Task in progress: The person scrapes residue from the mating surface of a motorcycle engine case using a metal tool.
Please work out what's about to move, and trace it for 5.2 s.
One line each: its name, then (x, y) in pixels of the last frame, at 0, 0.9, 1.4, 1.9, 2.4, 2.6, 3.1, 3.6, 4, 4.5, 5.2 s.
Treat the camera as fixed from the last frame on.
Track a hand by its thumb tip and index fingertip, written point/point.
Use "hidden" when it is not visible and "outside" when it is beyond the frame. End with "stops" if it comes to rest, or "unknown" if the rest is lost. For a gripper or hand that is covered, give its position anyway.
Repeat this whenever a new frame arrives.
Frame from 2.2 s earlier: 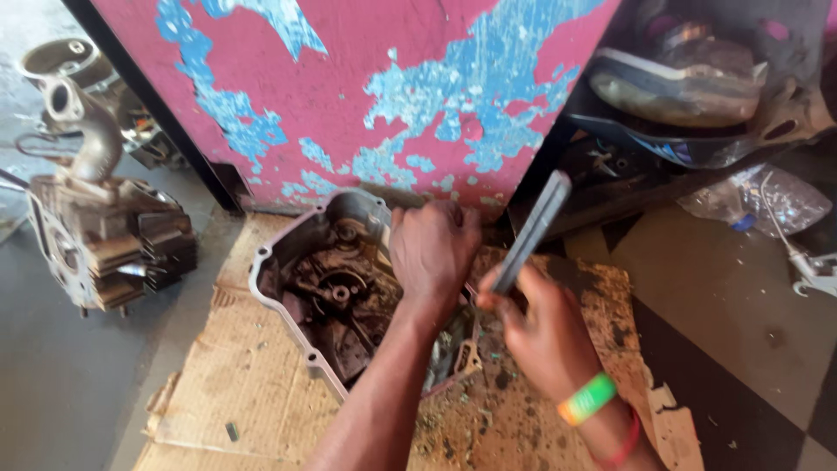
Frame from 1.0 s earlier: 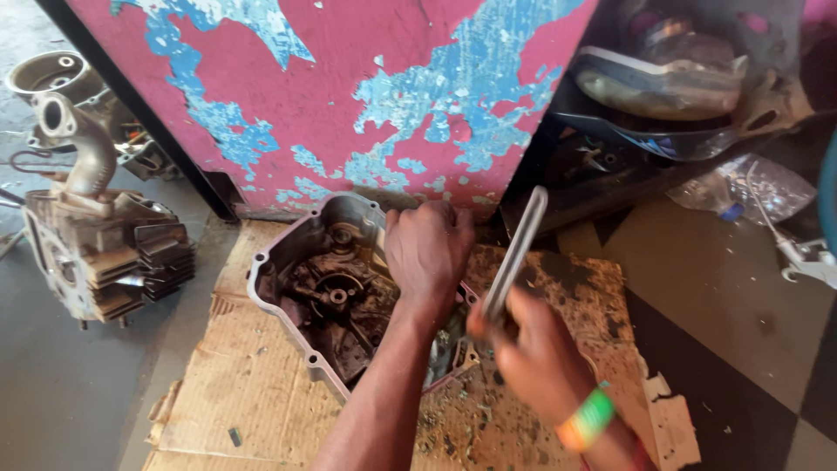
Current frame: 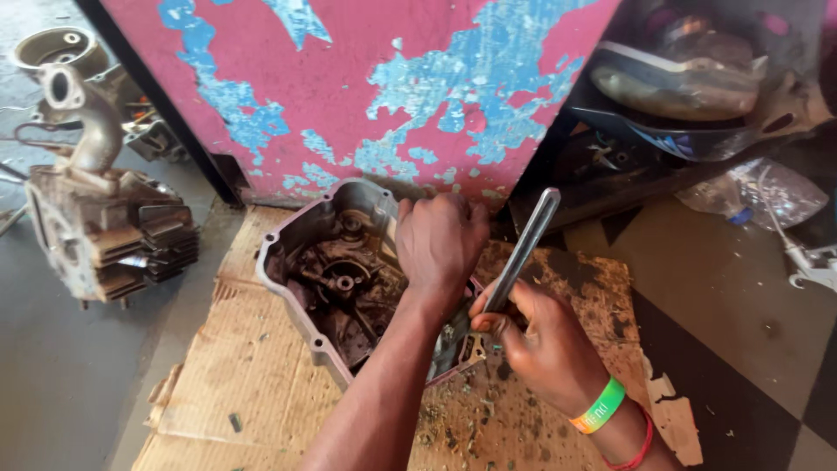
grey metal engine case cover: (369, 287) (393, 281) (392, 279) (376, 280) (376, 279) (377, 278) (377, 290) (375, 283) stops
flat metal scraper: (514, 262) (538, 297) (571, 289) (521, 264) (530, 275) (531, 274) (577, 281) (544, 274) (531, 265) (533, 271) (533, 262)
left hand: (477, 203)/(464, 225) (515, 228)/(500, 239) (518, 238)/(501, 249) (496, 219)/(479, 234) (492, 212)/(480, 232) (491, 211)/(479, 226) (499, 205)/(482, 222) (490, 208)/(472, 228) (485, 207)/(470, 228) (486, 207)/(475, 223) (480, 205)/(467, 222)
right hand: (498, 318)/(485, 307) (517, 349)/(503, 342) (512, 325)/(512, 311) (489, 325)/(488, 313) (494, 324)/(485, 315) (489, 322)/(487, 316) (512, 326)/(509, 320) (502, 308)/(504, 282) (490, 307)/(496, 295) (491, 314)/(493, 305) (487, 300)/(496, 291)

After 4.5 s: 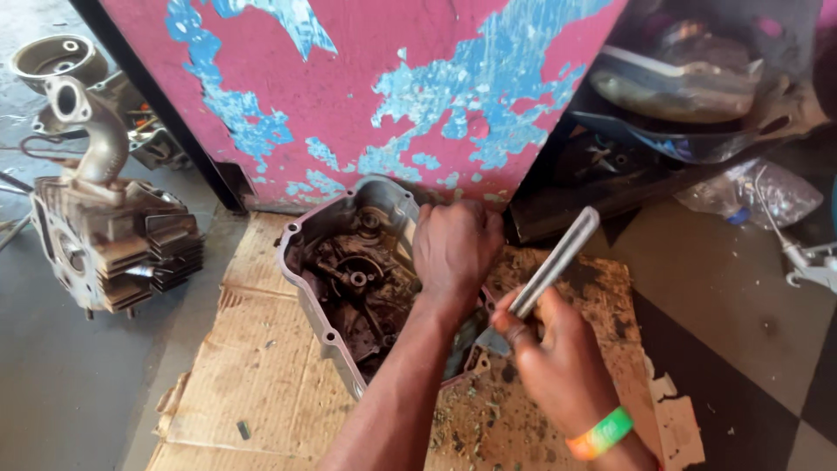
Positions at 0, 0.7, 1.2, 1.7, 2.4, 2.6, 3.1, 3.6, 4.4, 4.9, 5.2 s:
flat metal scraper: (541, 279) (542, 270) (538, 274) (531, 257) (535, 277) (539, 263) (539, 263) (536, 285) (542, 283) (540, 260) (544, 291)
left hand: (494, 215)/(484, 231) (488, 213)/(475, 230) (487, 211)/(476, 225) (481, 203)/(465, 223) (493, 215)/(483, 234) (487, 203)/(470, 221) (492, 220)/(478, 231) (497, 217)/(483, 235) (490, 212)/(479, 226) (490, 203)/(476, 220) (489, 208)/(480, 218)
right hand: (500, 321)/(502, 312) (496, 307)/(505, 298) (504, 313)/(504, 304) (498, 309)/(499, 303) (496, 313)/(493, 303) (503, 317)/(501, 307) (508, 309)/(503, 298) (507, 325)/(502, 310) (505, 316)/(504, 313) (508, 313)/(504, 307) (506, 352)/(499, 344)

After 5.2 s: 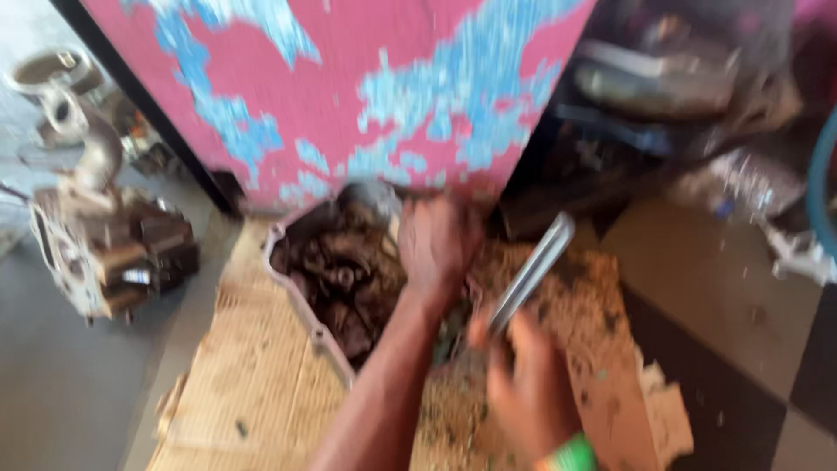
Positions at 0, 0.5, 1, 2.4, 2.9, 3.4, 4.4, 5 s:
grey metal engine case cover: (369, 284) (361, 311) (359, 308) (369, 309) (375, 306) (372, 309) (373, 277) (380, 284)
flat metal scraper: (523, 284) (624, 342) (571, 326) (514, 308) (528, 303) (515, 283) (526, 271) (535, 286)
left hand: (471, 206)/(463, 216) (457, 222)/(437, 214) (427, 398)/(414, 382) (431, 407)/(431, 403) (433, 401)/(432, 403) (437, 405)/(439, 403) (431, 380)/(436, 369) (433, 376)/(436, 371)
right hand: (488, 342)/(481, 335) (578, 349)/(566, 341) (533, 337)/(519, 337) (471, 348)/(479, 341) (480, 336)/(487, 331) (480, 319)/(488, 315) (487, 319)/(486, 309) (495, 325)/(491, 316)

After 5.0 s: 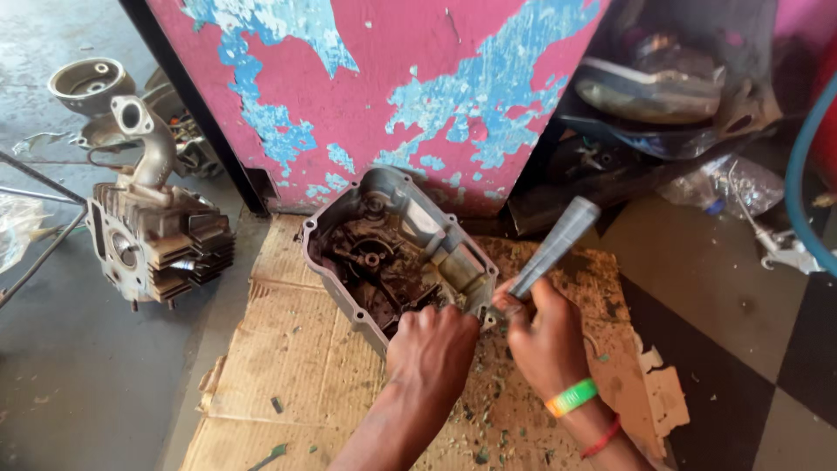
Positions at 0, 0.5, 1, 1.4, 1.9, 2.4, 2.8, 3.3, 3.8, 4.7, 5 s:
flat metal scraper: (541, 259) (540, 252) (541, 249) (536, 256) (551, 270) (503, 248) (472, 236) (498, 251) (615, 275) (481, 240) (509, 249)
right hand: (507, 296)/(502, 288) (499, 289)/(498, 282) (502, 286)/(503, 282) (495, 291)/(498, 287) (507, 298)/(505, 297) (485, 287)/(484, 271) (464, 283)/(476, 275) (480, 301)/(487, 294) (570, 304)/(578, 277) (464, 252)/(483, 250) (487, 267)/(503, 271)

